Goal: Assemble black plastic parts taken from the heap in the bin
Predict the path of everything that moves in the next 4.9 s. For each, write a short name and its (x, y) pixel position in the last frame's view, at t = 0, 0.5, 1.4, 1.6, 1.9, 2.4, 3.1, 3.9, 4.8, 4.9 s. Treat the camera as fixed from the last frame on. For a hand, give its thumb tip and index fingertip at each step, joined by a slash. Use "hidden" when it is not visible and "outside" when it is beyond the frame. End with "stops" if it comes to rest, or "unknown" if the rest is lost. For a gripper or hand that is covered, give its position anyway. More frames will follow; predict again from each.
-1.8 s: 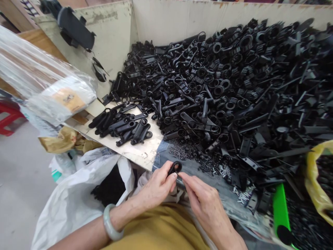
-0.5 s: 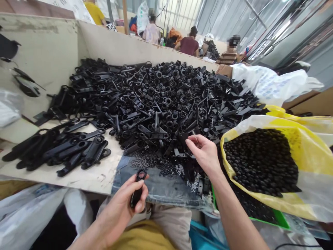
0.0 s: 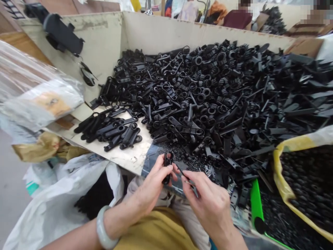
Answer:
black plastic arm with ring end: (167, 169) (168, 164) (169, 164) (169, 166) (172, 171) (163, 174) hidden hidden hidden hidden
flat black plastic cover: (182, 172) (176, 179) (177, 181) (171, 181) hidden hidden hidden hidden hidden hidden
small black-handled metal pick: hidden hidden hidden hidden hidden hidden (162, 137) (188, 153) (209, 113) (217, 115)
left hand: (174, 165)/(173, 157) (172, 165)/(170, 155) (173, 166)/(175, 159) (175, 168)/(177, 162) (176, 178)/(178, 164) (159, 181)/(166, 176) (147, 140)/(151, 134) (165, 156)/(164, 151) (175, 169)/(179, 172) (173, 168)/(179, 171)
right hand: (186, 177)/(181, 173) (176, 176)/(173, 168) (177, 178)/(172, 171) (177, 183)/(168, 174) (181, 179)/(180, 170) (162, 171)/(166, 178) (171, 139)/(169, 138) (190, 154)/(186, 156) (208, 119)/(213, 119) (212, 122)/(215, 120)

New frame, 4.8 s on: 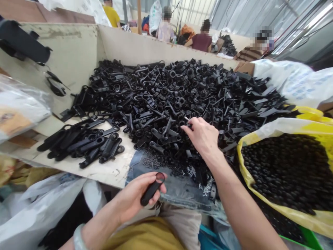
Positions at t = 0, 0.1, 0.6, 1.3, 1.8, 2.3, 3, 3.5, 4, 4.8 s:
black plastic arm with ring end: (152, 190) (153, 187) (153, 195) (154, 194) (159, 207) (146, 195) (139, 203) (141, 166) (141, 168) (144, 174)
small black-handled metal pick: (187, 119) (194, 121) hidden hidden (180, 210) (165, 191) (162, 192) (175, 186) (173, 185) (171, 185)
left hand: (160, 177)/(164, 179) (158, 176)/(164, 178) (160, 182)/(165, 183) (163, 200)/(165, 200) (159, 214)/(165, 216) (150, 202)/(153, 190) (151, 203)/(153, 196) (138, 169)/(138, 172) (136, 169)/(137, 174) (157, 174)/(154, 178)
right hand: (187, 125)/(191, 124) (190, 128)/(192, 126) (169, 183)/(160, 174) (169, 193)/(159, 192) (164, 207)/(159, 186) (152, 186)/(147, 180) (149, 192)/(143, 184) (164, 178)/(160, 177) (161, 168)/(158, 171) (163, 179)/(158, 177)

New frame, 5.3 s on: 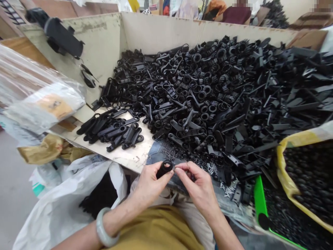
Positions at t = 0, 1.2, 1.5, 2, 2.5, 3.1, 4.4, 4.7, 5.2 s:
black plastic arm with ring end: (164, 169) (162, 168) (161, 167) (165, 168) (174, 176) (178, 178) (168, 167) (165, 167) (160, 163)
small black-handled metal pick: (189, 174) (194, 165) (192, 168) (192, 184) (201, 188) (201, 183) (172, 172) (175, 174) (180, 176)
left hand: (172, 171)/(167, 177) (175, 169)/(171, 171) (174, 168)/(170, 171) (178, 172)/(170, 175) (188, 176)/(179, 179) (184, 192)/(185, 182) (172, 170)/(169, 177) (172, 168)/(170, 173) (167, 161)/(166, 164)
right hand: (180, 167)/(177, 169) (176, 168)/(175, 167) (176, 169)/(175, 169) (182, 177)/(177, 174) (191, 180)/(187, 176) (189, 175)/(185, 174) (182, 177)/(171, 172) (183, 180)/(172, 171) (187, 175)/(181, 169)

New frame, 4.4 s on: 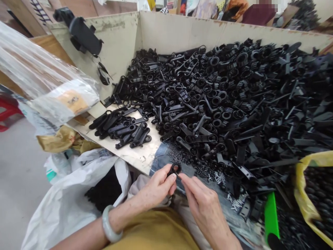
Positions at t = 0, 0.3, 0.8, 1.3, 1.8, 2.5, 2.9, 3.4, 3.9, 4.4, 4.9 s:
black plastic arm with ring end: (174, 171) (171, 170) (167, 166) (176, 172) (185, 175) (168, 173) (171, 170) (174, 172) (131, 147) hidden hidden
flat black plastic cover: hidden hidden hidden hidden (205, 176) (184, 179) (174, 179) hidden hidden hidden hidden
black plastic arm with ring end: hidden hidden hidden hidden hidden hidden hidden hidden hidden (200, 138) (183, 165)
small black-handled metal pick: (178, 176) (181, 178) (186, 182) (224, 153) (219, 163) (210, 182) (192, 190) (197, 181) (210, 156) (221, 135) (221, 123)
left hand: (179, 175)/(175, 181) (179, 172)/(175, 177) (174, 165)/(172, 167) (185, 167)/(184, 164) (199, 179)/(192, 169) (176, 175)/(175, 164) (179, 171)/(176, 162) (183, 179)/(183, 180) (139, 150)/(141, 148) (182, 153)/(182, 154) (186, 154)/(193, 154)
right hand: (189, 183)/(177, 176) (188, 185)/(177, 175) (193, 181)/(187, 174) (225, 157)/(226, 161) (214, 184)/(212, 191) (193, 181)/(193, 179) (180, 185)/(177, 177) (181, 181)/(183, 177) (177, 164)/(176, 153) (214, 142)/(212, 142) (216, 129)/(213, 134)

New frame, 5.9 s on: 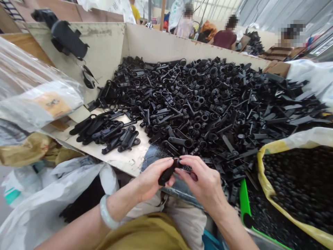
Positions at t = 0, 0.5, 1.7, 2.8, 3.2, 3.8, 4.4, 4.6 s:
black plastic arm with ring end: (168, 173) (174, 186) (168, 210) (154, 196) (160, 193) (157, 194) (156, 161) (154, 169)
small black-handled metal pick: (190, 150) (192, 195) (184, 219) (175, 195) (180, 194) (183, 198) (199, 184) (204, 179)
left hand: (177, 159)/(179, 168) (177, 198)/(179, 198) (164, 216)/(171, 214) (166, 196)/(161, 198) (169, 199)/(167, 201) (162, 197)/(162, 195) (155, 164)/(152, 167) (155, 169)/(152, 175)
right hand: (183, 166)/(182, 162) (180, 189)/(178, 184) (174, 208)/(174, 198) (165, 190)/(160, 180) (168, 190)/(164, 185) (172, 192)/(168, 185) (182, 172)/(177, 174) (195, 170)/(190, 171)

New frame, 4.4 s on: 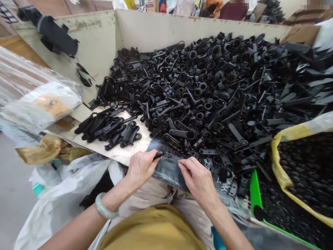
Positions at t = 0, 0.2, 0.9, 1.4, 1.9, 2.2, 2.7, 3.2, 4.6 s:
black plastic arm with ring end: (158, 155) (155, 163) (161, 161) (161, 164) (162, 163) (162, 163) (164, 166) (163, 178) (163, 167)
small black-handled metal pick: (201, 176) (207, 171) (198, 173) (188, 173) (189, 176) (189, 177) (190, 184) (188, 183) (168, 172)
left hand: (156, 158)/(154, 161) (156, 162)/(154, 168) (173, 162)/(170, 167) (175, 165)/(168, 170) (175, 165)/(168, 170) (176, 165)/(168, 170) (178, 171)/(166, 176) (171, 188)/(172, 180) (167, 166)/(166, 175)
right hand: (184, 164)/(179, 167) (197, 162)/(193, 163) (186, 166)/(183, 169) (178, 167)/(176, 172) (177, 169)/(175, 171) (178, 171)/(177, 175) (178, 176)/(176, 175) (175, 177)/(174, 175) (178, 181)/(167, 170)

